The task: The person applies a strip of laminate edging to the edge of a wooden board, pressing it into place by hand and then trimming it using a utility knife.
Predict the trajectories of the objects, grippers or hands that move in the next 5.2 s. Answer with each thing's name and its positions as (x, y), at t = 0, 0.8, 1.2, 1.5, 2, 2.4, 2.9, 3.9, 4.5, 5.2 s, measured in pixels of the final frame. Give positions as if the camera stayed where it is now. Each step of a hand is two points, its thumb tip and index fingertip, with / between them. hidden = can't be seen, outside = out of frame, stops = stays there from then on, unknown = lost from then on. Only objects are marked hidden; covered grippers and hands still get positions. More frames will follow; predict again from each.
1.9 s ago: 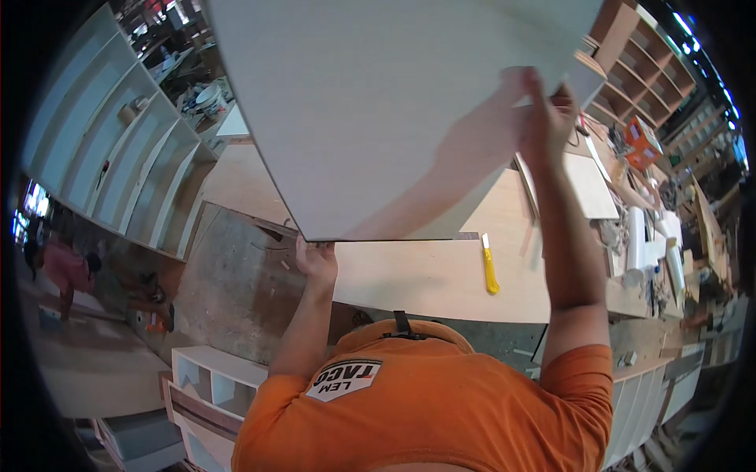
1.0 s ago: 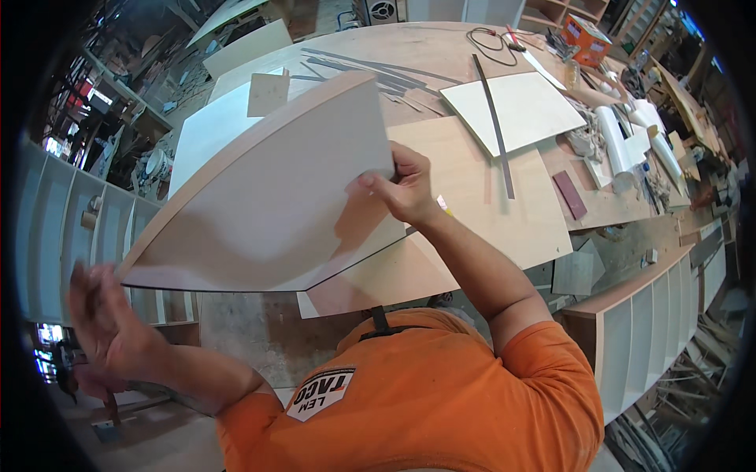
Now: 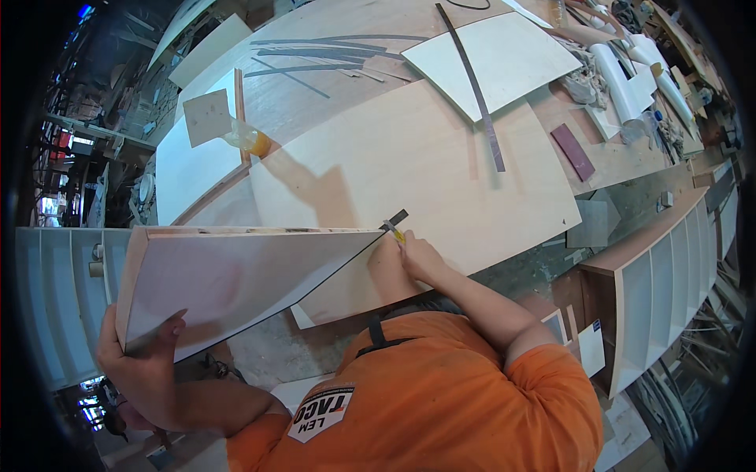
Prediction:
white laminated wooden board: (230, 277) (224, 267) (222, 267) (224, 261) (227, 261) (223, 262) (223, 269) (203, 306) (229, 291) (242, 298)
yellow utility knife: (400, 237) (398, 240) (401, 244) (405, 245) (399, 240) (402, 247) (453, 221) (456, 219) (456, 219) (418, 236)
short dark edging offcut: (398, 217) (382, 219) (376, 221) (372, 225) (380, 224) (379, 227) (377, 238) (407, 215) hidden hidden
left hand: (172, 318)/(129, 303) (167, 310)/(126, 288) (182, 310)/(125, 290) (185, 309)/(134, 291) (186, 306)/(132, 289) (180, 304)/(133, 290) (167, 305)/(140, 297) (151, 342)/(133, 333) (171, 322)/(144, 320) (187, 337)/(99, 272)
right hand: (404, 245)/(409, 241) (407, 250)/(408, 245) (411, 257)/(411, 251) (413, 258)/(417, 252) (405, 250)/(407, 244) (412, 260)/(414, 253) (435, 217)/(440, 192) (407, 220)/(401, 221) (509, 262)/(515, 240) (418, 251)/(422, 234)

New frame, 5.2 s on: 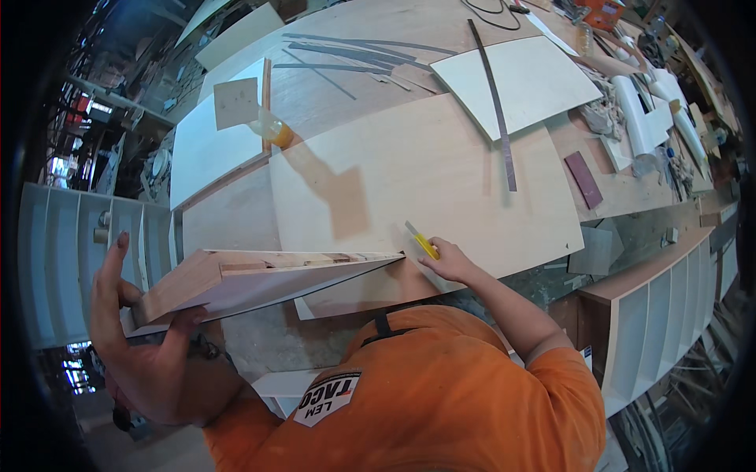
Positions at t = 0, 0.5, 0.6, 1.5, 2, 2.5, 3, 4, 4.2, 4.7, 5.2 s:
white laminated wooden board: (260, 281) (285, 280) (291, 284) (291, 264) (294, 275) (301, 289) (298, 303) (238, 382) (227, 375) (216, 375) (213, 371)
yellow utility knife: (425, 244) (417, 253) (416, 257) (412, 262) (422, 266) (415, 263) (424, 265) (461, 233) stops
left hand: (201, 313)/(121, 240) (271, 311)/(214, 258) (269, 312)/(212, 282) (275, 302)/(212, 268) (282, 313)/(219, 270) (277, 332)/(221, 288) (278, 323)/(223, 295) (163, 431)/(142, 408) (156, 422)/(135, 399) (151, 415)/(123, 389) (157, 418)/(119, 386)
right hand: (423, 258)/(429, 243) (420, 261)/(423, 255) (424, 263)/(426, 257) (422, 270)/(424, 266) (434, 276)/(436, 269) (423, 269)/(426, 266) (438, 271)/(439, 266) (397, 276)/(406, 269) (396, 278)/(404, 273) (394, 276)/(399, 270) (401, 264)/(400, 273)

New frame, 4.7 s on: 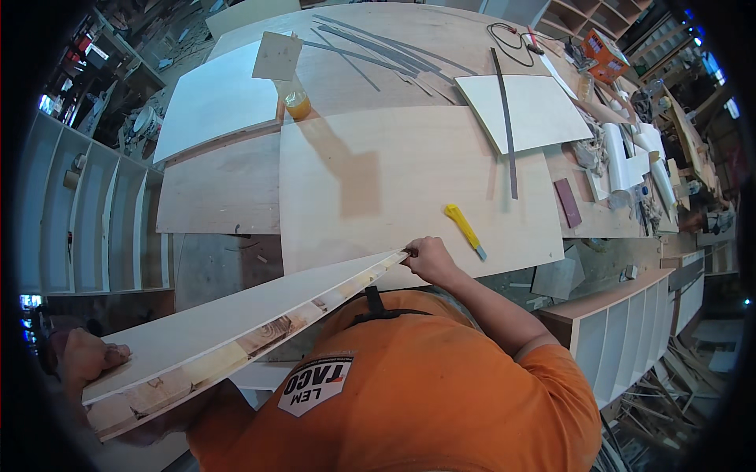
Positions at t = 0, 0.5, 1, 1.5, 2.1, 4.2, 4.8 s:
white laminated wooden board: (248, 324) (253, 316) (273, 309) (356, 255) (354, 246) (530, 129) (531, 108)
left hand: (136, 382)/(91, 335) (149, 387)/(86, 329) (220, 341)/(101, 304) (299, 255)/(231, 216) (353, 253)/(289, 141) (307, 267)/(297, 257) (302, 364)/(302, 357)
right hand: (402, 259)/(406, 255) (411, 248)/(406, 257) (421, 250)/(421, 253) (476, 321)/(481, 313) (405, 276)/(396, 240) (572, 162)/(566, 156) (559, 122)/(549, 119)

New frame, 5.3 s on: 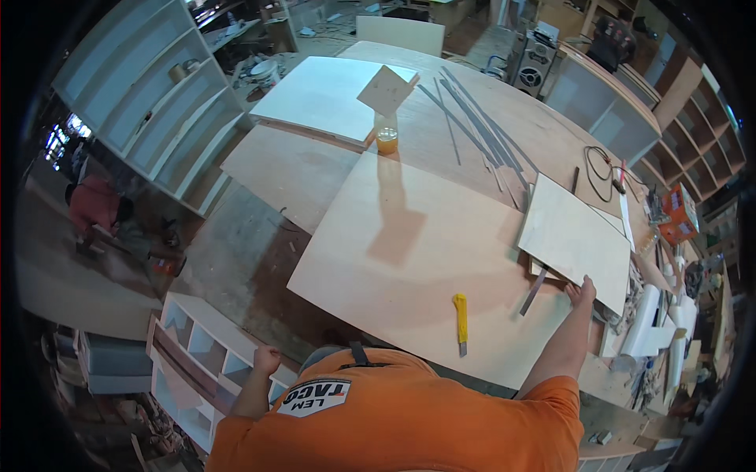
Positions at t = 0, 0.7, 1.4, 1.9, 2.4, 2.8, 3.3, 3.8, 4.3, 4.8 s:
left hand: (275, 357)/(278, 353) (247, 336)/(250, 331) (205, 316)/(205, 315) (190, 219)/(191, 216) (217, 149)/(219, 144) (225, 132)/(228, 132) (284, 70)/(286, 70) (347, 49)/(354, 47) (367, 42)/(367, 42) (472, 49)/(479, 53)
right hand: (589, 274)/(584, 282) (312, 269)/(308, 263) (250, 234)/(252, 234) (222, 166)/(224, 167) (257, 162)/(260, 166) (282, 93)/(285, 95) (319, 80)/(321, 83) (353, 56)/(353, 59) (395, 56)/(396, 60) (418, 73)/(419, 78)

